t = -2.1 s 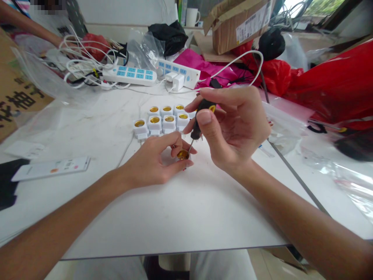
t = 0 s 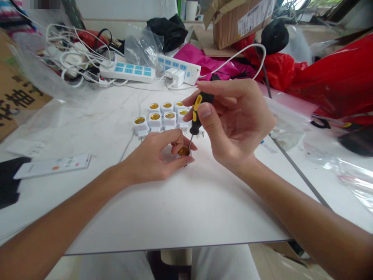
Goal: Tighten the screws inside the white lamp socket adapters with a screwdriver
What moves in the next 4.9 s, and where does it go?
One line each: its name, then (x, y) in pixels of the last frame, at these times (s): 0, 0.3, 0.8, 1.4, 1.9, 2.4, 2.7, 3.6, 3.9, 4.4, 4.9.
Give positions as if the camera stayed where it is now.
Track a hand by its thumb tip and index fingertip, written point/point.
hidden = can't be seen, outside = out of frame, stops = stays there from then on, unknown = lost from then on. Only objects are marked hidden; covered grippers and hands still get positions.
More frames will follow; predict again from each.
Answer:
black and yellow screwdriver: (198, 117) (204, 117) (198, 120) (197, 119) (197, 117) (196, 118) (195, 116) (194, 116) (194, 116) (203, 115) (217, 110)
right hand: (198, 111)/(199, 96) (193, 112)/(200, 97) (192, 115)/(197, 97) (197, 111)/(195, 97) (205, 112)/(196, 90) (187, 117)/(192, 95) (195, 115)/(192, 96) (199, 110)/(190, 94) (194, 111)/(193, 96) (182, 119)/(201, 103) (213, 80)/(234, 92)

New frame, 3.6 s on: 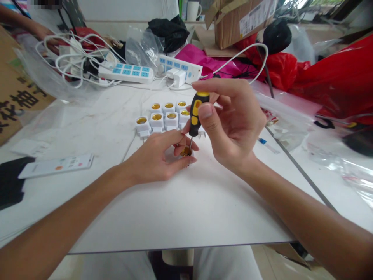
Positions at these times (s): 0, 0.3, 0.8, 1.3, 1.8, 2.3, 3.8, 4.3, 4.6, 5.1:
black and yellow screwdriver: (196, 117) (197, 116) (205, 115) (220, 110) (218, 111) (221, 111) (222, 108) (222, 105) (224, 103) (225, 102)
left hand: (192, 158)/(178, 157) (192, 158)/(178, 157) (192, 158)/(180, 156) (199, 159)/(177, 156) (190, 136)/(191, 142) (190, 141)/(192, 137) (191, 139)/(190, 139) (189, 138)/(188, 137) (188, 138)/(185, 137) (189, 138)/(190, 135)
right hand: (201, 110)/(192, 94) (197, 112)/(196, 96) (185, 119)/(203, 103) (216, 80)/(236, 92) (238, 62)/(212, 109) (243, 55)/(218, 107) (232, 74)/(236, 87) (217, 83)/(233, 85) (220, 81)/(231, 86) (217, 80)/(234, 85)

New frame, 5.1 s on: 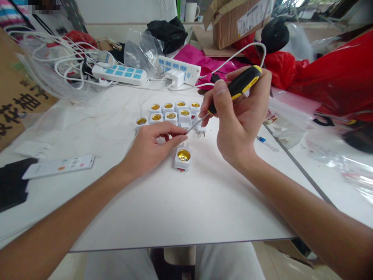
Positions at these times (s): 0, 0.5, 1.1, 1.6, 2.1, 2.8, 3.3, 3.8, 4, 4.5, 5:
black and yellow screwdriver: (222, 101) (223, 99) (223, 99) (222, 100) (221, 100) (222, 98) (219, 100) (217, 98) (219, 97) (225, 93) (232, 92)
left hand: (188, 138)/(189, 135) (187, 138)/(188, 130) (188, 137)/(187, 131) (188, 137)/(186, 133) (188, 139)/(186, 133) (190, 138)/(185, 138) (190, 136)/(185, 139) (190, 138)/(186, 140) (191, 137)/(185, 141) (198, 153)/(192, 136) (192, 179)/(190, 156)
right hand: (214, 80)/(231, 85) (220, 77)/(233, 86) (218, 78)/(233, 87) (219, 77)/(233, 88) (220, 80)/(229, 87) (217, 76)/(230, 86) (214, 80)/(225, 86) (205, 86)/(215, 83) (213, 82)/(218, 83) (219, 74)/(223, 81) (234, 66)/(234, 70)

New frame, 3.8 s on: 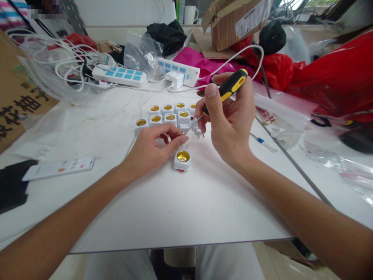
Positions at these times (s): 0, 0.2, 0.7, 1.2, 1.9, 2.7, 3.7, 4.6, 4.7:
black and yellow screwdriver: (215, 100) (217, 100) (223, 96) (229, 95) (220, 113) (207, 127) (196, 127) (186, 120) (190, 118)
white lamp socket adapter: (182, 159) (182, 159) (182, 159) (182, 161) (189, 174) (188, 172) (188, 172) (183, 156) (183, 155)
left hand: (189, 139)/(185, 141) (190, 139)/(185, 142) (197, 154)/(192, 138) (192, 180)/(189, 157) (199, 199)/(196, 173) (195, 195)/(202, 168) (196, 196)/(196, 166) (189, 165)/(188, 147) (189, 165)/(189, 146)
right hand: (202, 90)/(213, 86) (210, 86)/(215, 86) (216, 78)/(220, 84) (231, 70)/(231, 74) (211, 102)/(208, 100) (198, 119)/(202, 122) (196, 121)/(188, 125) (182, 127)/(180, 93) (180, 125)/(183, 93)

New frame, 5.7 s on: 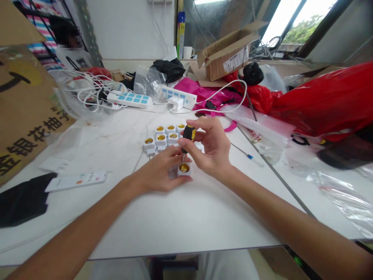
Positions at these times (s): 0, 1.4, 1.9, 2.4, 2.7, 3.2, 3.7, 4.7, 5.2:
black and yellow screwdriver: (187, 141) (184, 146) (187, 144) (184, 148) (182, 146) (187, 147) (187, 146) (189, 147) (182, 148)
right hand: (179, 142)/(185, 125) (187, 151)/(178, 133) (191, 142)/(187, 132) (187, 143)/(182, 138) (177, 149)/(177, 132) (174, 156)/(191, 133) (186, 144)/(178, 132) (181, 146)/(186, 135) (177, 154)/(178, 138)

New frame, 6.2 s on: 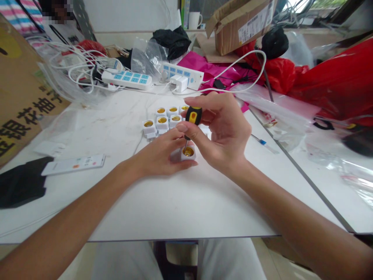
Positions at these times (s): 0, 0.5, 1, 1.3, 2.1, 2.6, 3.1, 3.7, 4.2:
right hand: (181, 126)/(186, 108) (191, 125)/(183, 105) (181, 125)/(190, 107) (188, 129)/(186, 110) (179, 133)/(182, 106) (175, 132)/(186, 100) (173, 137)/(177, 108) stops

